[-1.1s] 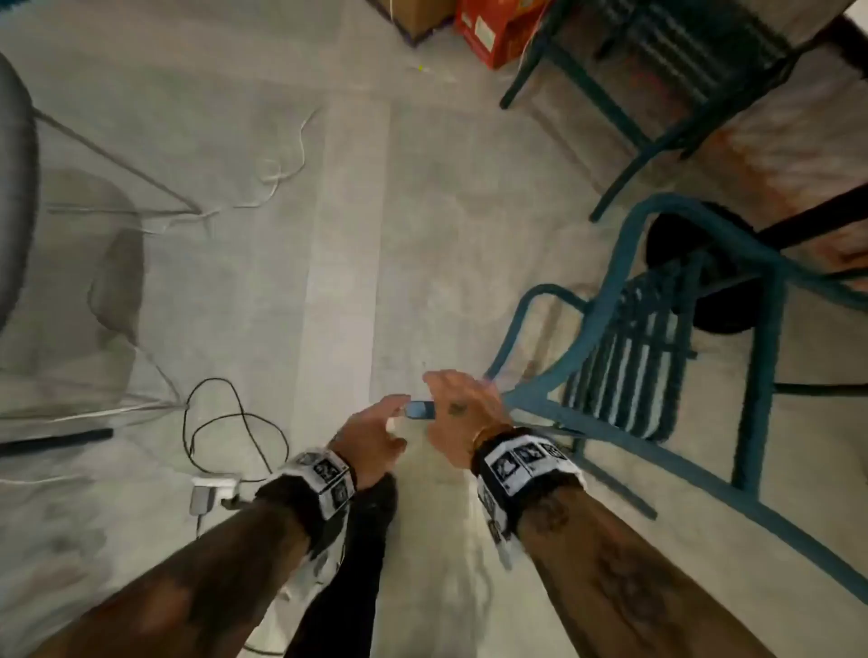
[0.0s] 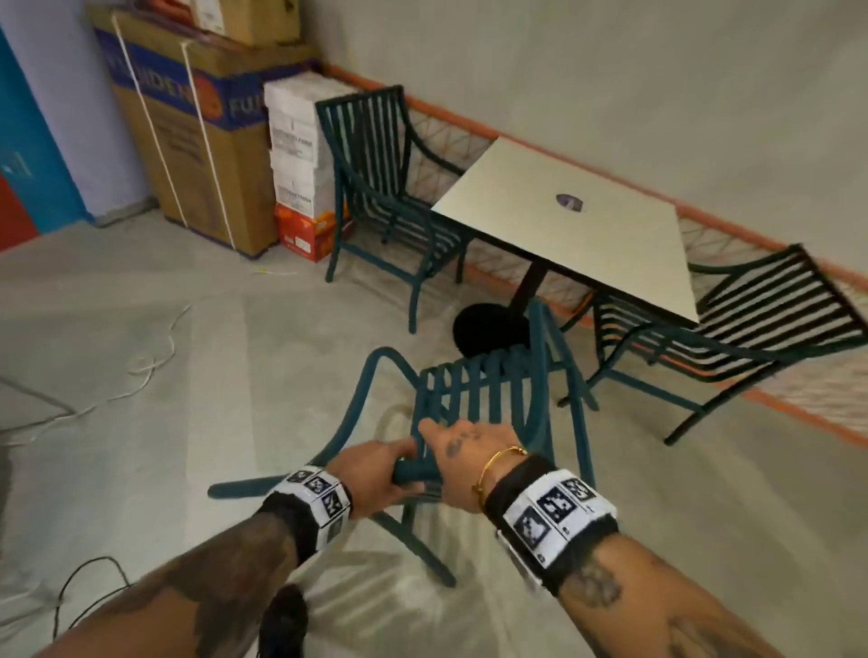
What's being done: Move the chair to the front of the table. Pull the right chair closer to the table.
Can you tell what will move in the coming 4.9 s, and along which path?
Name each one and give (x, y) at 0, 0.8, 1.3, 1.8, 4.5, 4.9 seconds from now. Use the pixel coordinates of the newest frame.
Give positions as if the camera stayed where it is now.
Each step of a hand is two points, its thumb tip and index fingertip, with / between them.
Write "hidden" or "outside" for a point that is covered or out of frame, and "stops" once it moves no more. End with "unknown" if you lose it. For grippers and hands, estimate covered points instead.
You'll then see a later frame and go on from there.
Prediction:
teal slatted metal armchair: (468, 414) (570, 501) (539, 460) hidden (503, 379) (503, 379)
left hand: (425, 490)/(420, 466) (519, 523)/(511, 516) (502, 490)/(487, 477) unknown
right hand: (433, 475)/(429, 443) (672, 633)/(690, 615) (638, 542)/(630, 530) unknown

